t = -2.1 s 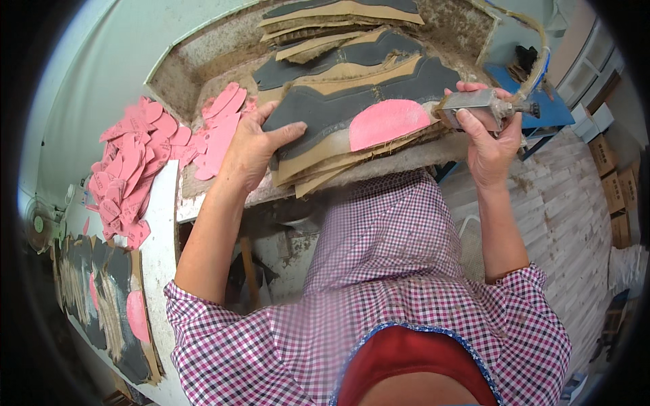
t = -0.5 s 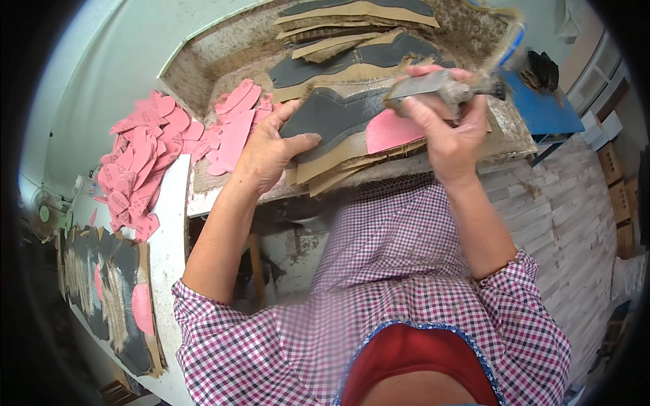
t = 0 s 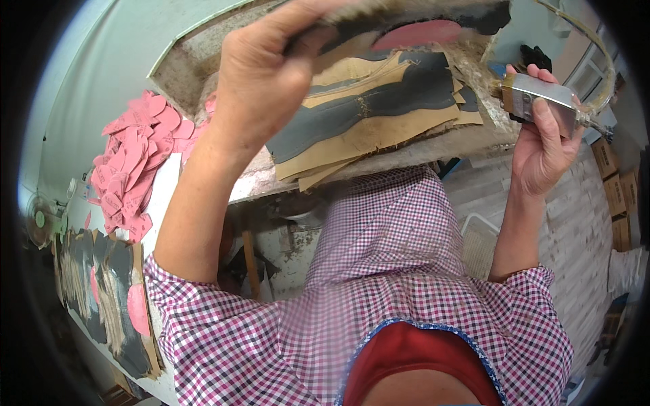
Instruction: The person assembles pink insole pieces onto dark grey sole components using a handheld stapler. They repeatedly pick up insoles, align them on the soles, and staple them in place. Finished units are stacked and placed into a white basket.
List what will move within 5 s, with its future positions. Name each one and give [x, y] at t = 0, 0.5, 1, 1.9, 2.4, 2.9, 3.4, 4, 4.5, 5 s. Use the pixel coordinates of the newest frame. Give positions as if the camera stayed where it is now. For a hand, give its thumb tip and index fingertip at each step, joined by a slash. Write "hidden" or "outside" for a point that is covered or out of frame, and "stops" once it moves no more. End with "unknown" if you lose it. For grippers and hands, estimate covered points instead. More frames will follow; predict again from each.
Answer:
metal glue spray gun with hose: [540, 103] [441, 129] [507, 110] [470, 107] [435, 104] [446, 102] [477, 121] [463, 118] [445, 118] [492, 126]
grey and tan shoe panel with plain pink insert: [396, 25] [381, 100] [382, 106] [378, 77] [130, 167] [122, 301] stops
pink half-round insert with black print: hidden hidden hidden hidden hidden hidden hidden [173, 178] [272, 107] [371, 123]
left hand: [326, 46]/[354, 18] [326, 149]/[344, 135] [317, 147]/[334, 139] [309, 110]/[311, 88] [111, 245]/[103, 232] [121, 303]/[108, 297] [138, 229]/[130, 210] [159, 192]/[159, 179] [262, 118]/[265, 101] [356, 117]/[357, 110]
right hand: [539, 102]/[561, 85] [430, 141]/[462, 99] [496, 104]/[519, 94] [470, 111]/[485, 80] [439, 102]/[437, 84] [450, 101]/[444, 84] [487, 122]/[483, 97] [440, 128]/[478, 95] [425, 132]/[468, 94] [487, 130]/[515, 105]

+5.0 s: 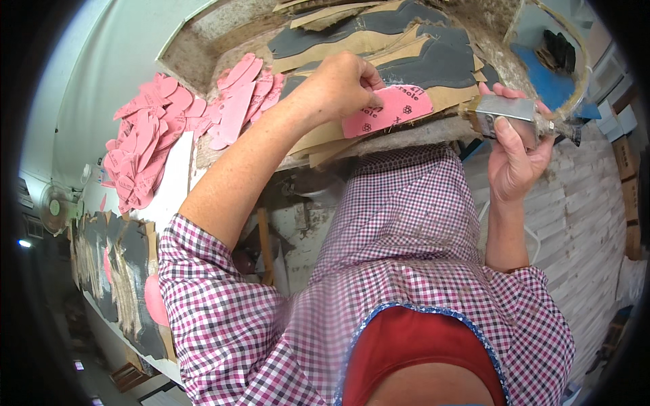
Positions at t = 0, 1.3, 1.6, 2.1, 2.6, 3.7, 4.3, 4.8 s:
metal glue spray gun with hose: [508, 118] [505, 121] [504, 119] [440, 112] [469, 103] [378, 61] [398, 89] [512, 91]
grey and tan shoe panel: [396, 81] [396, 81] [396, 81] [396, 81] [368, 94] [339, 105] [350, 98] [373, 88]
pink half-round insert with black print: [388, 110] [402, 108] [403, 105] [383, 113] [383, 113] [371, 117] [374, 120] [387, 107]
pink half-round insert: hidden hidden hidden [259, 131] [283, 151] [288, 168] [278, 172] [289, 160]
left hand: [373, 101]/[374, 94] [393, 126]/[385, 95] [392, 120]/[385, 97] [257, 114]/[257, 109] [294, 120]/[274, 120] [298, 127]/[294, 111] [301, 138]/[302, 119] [292, 104]/[292, 79]
right hand: [502, 122]/[532, 98] [499, 118]/[524, 100] [496, 117]/[521, 100] [423, 119]/[456, 89] [455, 104]/[487, 82] [357, 76]/[399, 34] [386, 99]/[425, 62] [507, 90]/[540, 75]

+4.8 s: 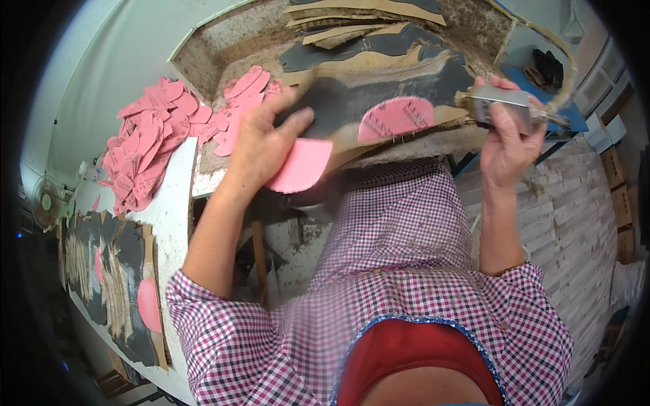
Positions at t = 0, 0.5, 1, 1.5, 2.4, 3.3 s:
metal glue spray gun with hose: [502, 108] [522, 141] [489, 107] [430, 102] [470, 96] [435, 101]
grey and tan shoe panel: [386, 101] [387, 106] [388, 105] [381, 104] [358, 72] [73, 247]
pink half-round insert with black print: [396, 119] hidden hidden hidden [364, 73] [84, 249]
pink half-round insert: [301, 165] [316, 188] [323, 185] [318, 187] [319, 154] [96, 304]
left hand: [308, 113]/[309, 91] [327, 159]/[343, 141] [323, 156]/[332, 145] [317, 161]/[332, 149] [308, 114]/[303, 97] [84, 289]/[82, 290]
right hand: [497, 106]/[526, 93] [519, 150]/[543, 121] [481, 107]/[506, 91] [419, 109]/[452, 77] [481, 92]/[469, 74] [438, 95]/[435, 82]

